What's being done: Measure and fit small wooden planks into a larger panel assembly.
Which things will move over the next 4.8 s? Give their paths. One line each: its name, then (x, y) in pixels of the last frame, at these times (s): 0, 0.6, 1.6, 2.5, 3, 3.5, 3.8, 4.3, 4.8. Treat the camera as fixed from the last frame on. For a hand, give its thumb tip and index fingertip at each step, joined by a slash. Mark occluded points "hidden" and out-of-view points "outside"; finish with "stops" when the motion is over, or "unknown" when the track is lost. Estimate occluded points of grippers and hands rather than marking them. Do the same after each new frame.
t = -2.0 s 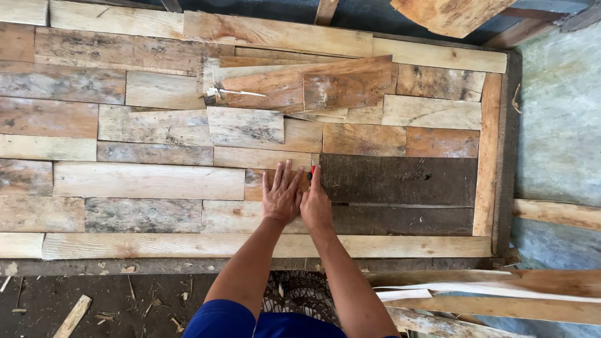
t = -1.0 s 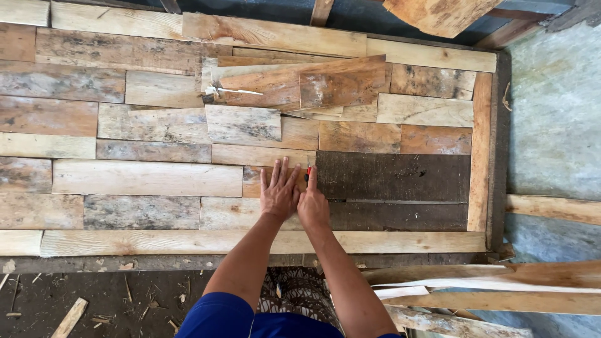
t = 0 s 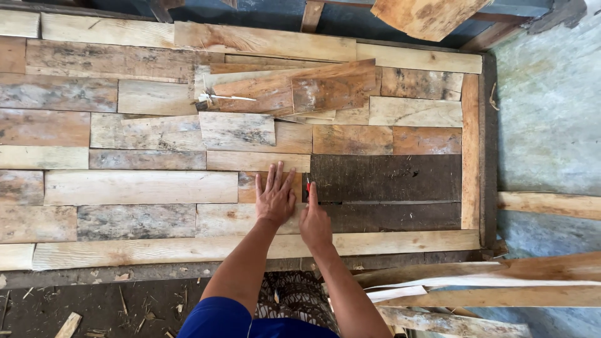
red utility knife: (308, 186) (303, 173) (304, 181) (304, 173) (305, 173) (305, 184) (307, 186) (305, 172) (305, 176)
right hand: (305, 207)/(318, 182) (300, 189)/(313, 165) (300, 202)/(312, 176) (301, 189)/(313, 165) (300, 189)/(314, 165) (300, 204)/(314, 179) (304, 207)/(316, 183) (302, 189)/(314, 165) (301, 194)/(313, 169)

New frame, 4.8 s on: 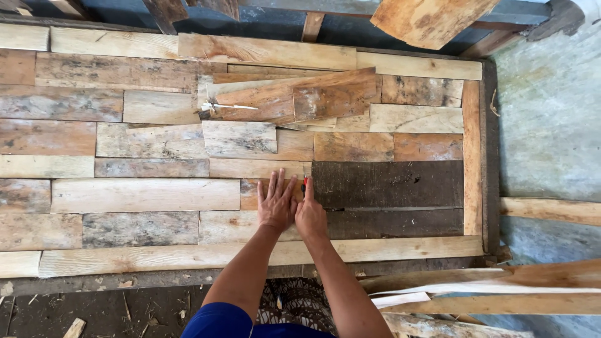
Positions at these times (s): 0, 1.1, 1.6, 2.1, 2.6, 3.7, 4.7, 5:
red utility knife: (305, 183) (306, 182) (305, 178) (306, 191) (306, 190) (305, 178) (314, 192) (331, 179)
right hand: (302, 201)/(313, 177) (303, 198)/(316, 174) (301, 195)/(314, 170) (301, 211)/(315, 185) (302, 212)/(315, 186) (302, 193)/(315, 169) (309, 203)/(322, 184) (331, 191)/(335, 185)

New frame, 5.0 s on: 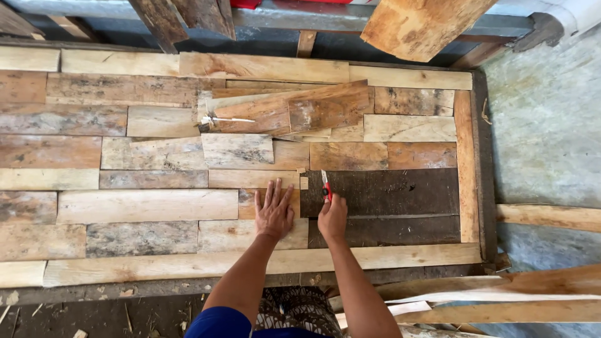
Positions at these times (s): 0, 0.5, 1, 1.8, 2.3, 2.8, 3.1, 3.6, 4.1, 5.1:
tiny wood offcut: (304, 183) (303, 182) (303, 168) (303, 164) (313, 150) (296, 84) (286, 49) hidden hidden hidden
short dark brown plank: (328, 109) (328, 109) (328, 109) (328, 109) (328, 109) (328, 109) (328, 109) (335, 107) (333, 105) (329, 94)
left hand: (289, 207)/(290, 183) (289, 208)/(289, 183) (291, 207)/(290, 182) (289, 206)/(289, 183) (285, 180)/(285, 178) (275, 125)/(275, 121) (264, 125)/(265, 118) (254, 130)/(251, 121) (256, 138)/(251, 126) (253, 141)/(250, 130)
right hand: (326, 200)/(330, 195) (303, 189)/(306, 176) (302, 177)/(306, 169) (304, 167)/(307, 164) (313, 153)/(314, 153) (300, 88)/(300, 84) (297, 64)/(296, 56) (277, 114)/(280, 97) (270, 100)/(272, 89) (263, 82)/(265, 74)

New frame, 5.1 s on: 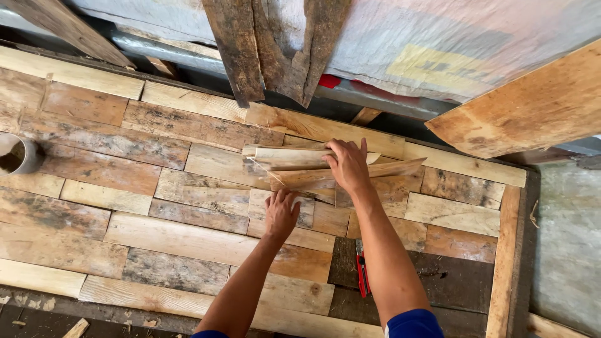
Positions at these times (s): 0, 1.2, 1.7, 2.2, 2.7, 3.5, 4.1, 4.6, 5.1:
red utility knife: (362, 272) (362, 272) (362, 272) (367, 284) (426, 311) (448, 306) (391, 229) (370, 169) (397, 177)
pale plank with dark speckles: hidden (332, 222) (329, 263) (331, 320) outside outside (383, 327) stops
pale grained plank: hidden (320, 164) (320, 164) (320, 164) (320, 164) (320, 164) (320, 164) (309, 158) (323, 161)
orange-brown plank: (313, 177) hidden (313, 204) stops
left hand: (299, 203)/(298, 193) (265, 189)/(261, 187) (267, 217)/(266, 219) (275, 228)/(275, 228) (293, 240)/(293, 238) (319, 257)/(317, 256) (266, 218)/(253, 209) (265, 169)/(254, 157) (275, 176)/(253, 160)
right hand: (324, 156)/(327, 149) (366, 191)/(371, 185) (365, 254)/(383, 247) (364, 279)/(376, 271) (406, 285)/(405, 284) (417, 282)/(417, 281) (372, 216)/(375, 217) (355, 167)/(363, 167) (374, 171)/(379, 170)

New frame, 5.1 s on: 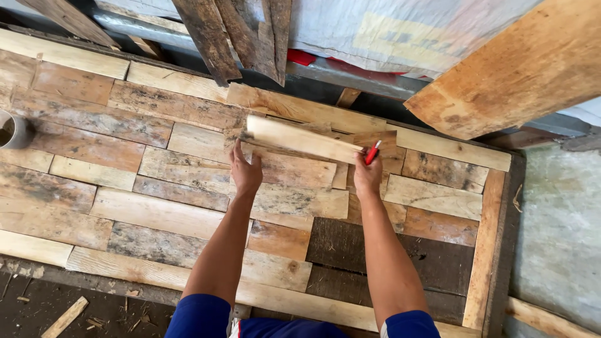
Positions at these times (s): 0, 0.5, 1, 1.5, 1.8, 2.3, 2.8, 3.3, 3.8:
red utility knife: (372, 154) (392, 197) (398, 224) (400, 256) (394, 244) (373, 215) (400, 256) (416, 281) (418, 279)
pale grained plank: (305, 141) (326, 176) (328, 209) (333, 223) (313, 212) (243, 163) stops
smooth cream-yellow plank: (303, 134) (325, 164) (321, 174) (321, 174) (321, 174) (322, 174) (343, 220) (357, 242) (359, 247)
left hand: (258, 154)/(237, 139) (274, 181)/(269, 174) (289, 201)/(288, 196) (292, 219)/(293, 214) (271, 214)/(272, 209) (240, 205)/(239, 209) (292, 224)/(288, 219) (290, 222)/(289, 214) (308, 244)/(306, 235)
right hand: (357, 152)/(362, 151) (372, 189)/(374, 190) (376, 213)/(377, 213) (375, 242)/(377, 240) (376, 230)/(374, 226) (358, 203)/(357, 203) (382, 241)/(383, 238) (396, 264)/(397, 262) (399, 264)/(398, 263)

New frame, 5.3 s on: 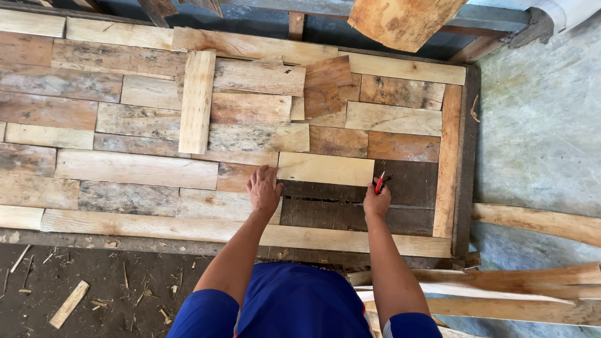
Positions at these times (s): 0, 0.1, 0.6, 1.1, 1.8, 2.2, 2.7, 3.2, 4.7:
red utility knife: (379, 184) (379, 184) (384, 183) (389, 188) (393, 192) (391, 189) (389, 180) (384, 172) (386, 176)
smooth cream-yellow plank: (326, 169) (326, 170) (327, 171) (328, 175) (330, 194) (331, 187) (329, 176) (326, 170) (325, 169)
right hand: (370, 183)/(374, 179) (369, 182)/(372, 179) (373, 182)/(375, 180) (377, 186)/(376, 187) (381, 188)/(384, 186) (380, 185)/(380, 180) (377, 176)/(378, 174) (375, 171)/(376, 167) (375, 178)/(376, 173)

